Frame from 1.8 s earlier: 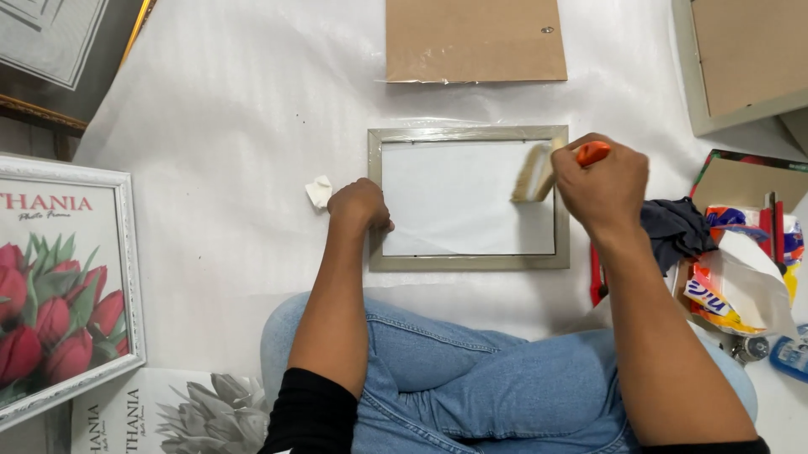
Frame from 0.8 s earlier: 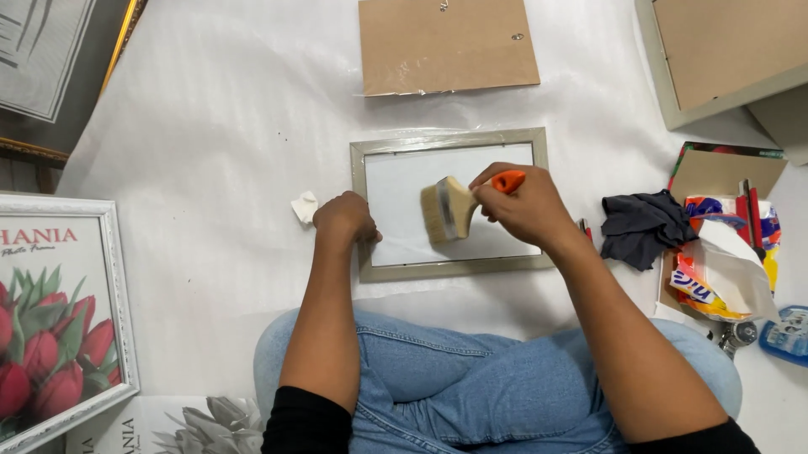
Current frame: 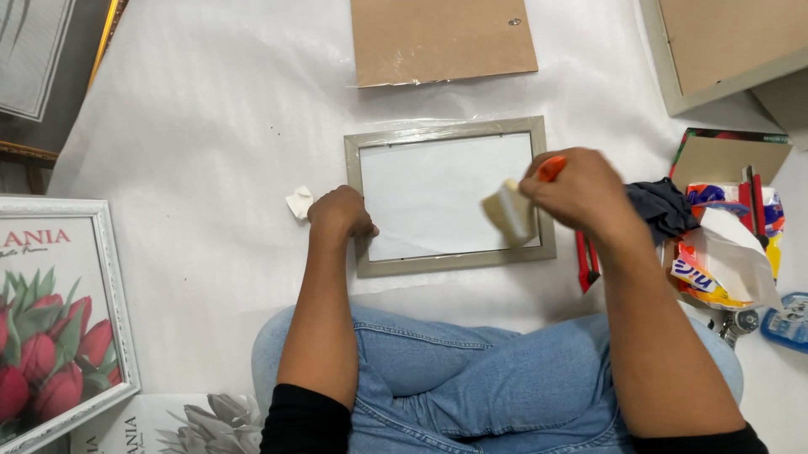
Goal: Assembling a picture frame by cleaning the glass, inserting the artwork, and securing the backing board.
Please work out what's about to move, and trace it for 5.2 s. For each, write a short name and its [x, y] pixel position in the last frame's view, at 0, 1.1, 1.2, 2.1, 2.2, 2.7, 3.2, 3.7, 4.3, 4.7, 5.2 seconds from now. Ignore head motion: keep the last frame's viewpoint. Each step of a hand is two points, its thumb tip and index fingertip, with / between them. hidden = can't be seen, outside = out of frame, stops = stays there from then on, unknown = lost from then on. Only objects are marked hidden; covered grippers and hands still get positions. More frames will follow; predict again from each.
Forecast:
wide paintbrush with orange-tipped handle: [520, 199] [620, 99] [617, 110] [614, 129] stops
clear plastic sheet: [439, 82] [439, 82] [439, 82] [439, 82] [439, 82] [439, 82] [436, 84] [454, 171] [446, 202] [443, 199] [443, 195]
left hand: [370, 230]/[357, 221] [385, 214]/[355, 214] [384, 210]/[352, 211] [384, 194]/[344, 190] [382, 191]/[340, 186] [371, 119]/[351, 110] [348, 83]/[344, 83] [374, 228]/[382, 224] [373, 253]/[381, 247] [419, 292]/[410, 235] [412, 283]/[416, 232]
right hand: [531, 196]/[529, 194] [595, 131]/[602, 115] [577, 155]/[591, 127] [497, 189]/[514, 159] [490, 195]/[503, 168] [489, 197]/[496, 170] [493, 194]/[499, 167] [535, 151]/[543, 134] [517, 205]/[521, 198] [537, 221]/[544, 205] [492, 272]/[487, 222]

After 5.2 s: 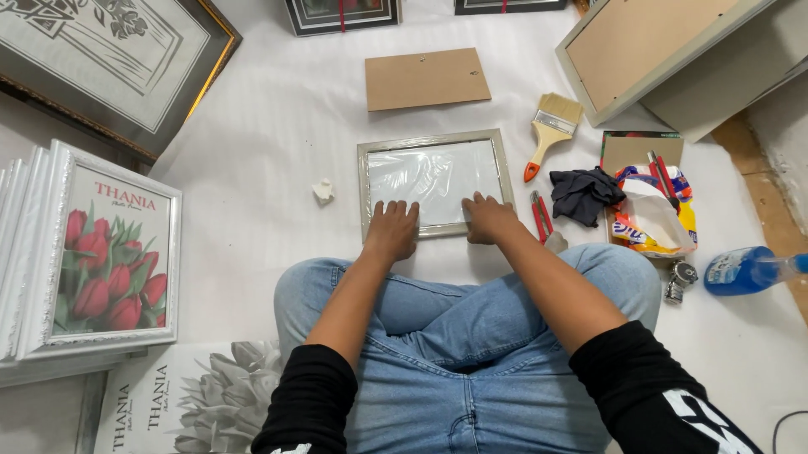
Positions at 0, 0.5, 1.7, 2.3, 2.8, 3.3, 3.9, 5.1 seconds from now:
clear plastic sheet: [432, 184] [431, 188] [431, 182] [436, 177] [440, 174] [449, 167] [439, 163] [431, 199]
brown backing board with metal hangers: [427, 79] [427, 79] [427, 79] [427, 79] [427, 79] [427, 79] [427, 79] [440, 132]
left hand: [409, 245]/[412, 204] [410, 246]/[407, 214] [409, 235]/[413, 212] [427, 237]/[419, 192] [432, 240]/[419, 192] [438, 239]/[426, 192] [426, 193]/[407, 146] [369, 164]/[370, 166]
right hand: [471, 235]/[465, 201] [462, 233]/[455, 196] [464, 231]/[463, 218] [449, 225]/[445, 194] [443, 220]/[443, 194] [443, 197]/[440, 172] [428, 203]/[433, 194] [485, 110]/[532, 86]

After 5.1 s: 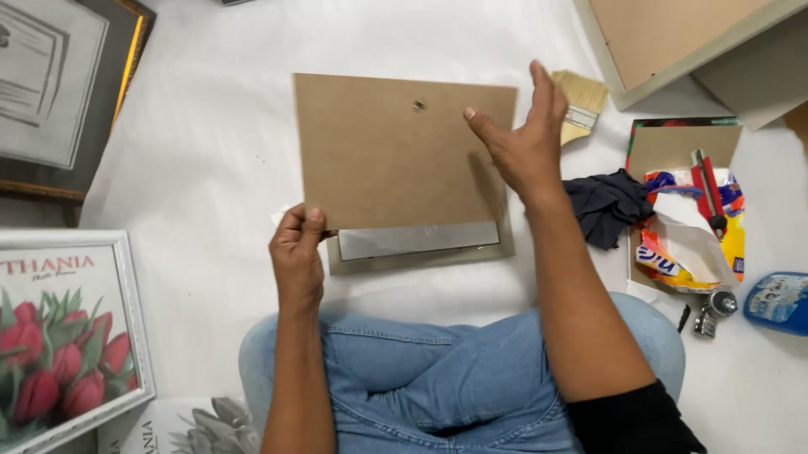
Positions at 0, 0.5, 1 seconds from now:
clear plastic sheet: [419, 236] [419, 236] [409, 198]
brown backing board with metal hangers: [407, 154] [454, 158] [504, 85]
left hand: [316, 212]/[322, 207] [349, 211]/[353, 195] [414, 245]/[415, 215]
right hand: [468, 114]/[536, 65] [488, 140]/[504, 129] [558, 86]/[587, 81]

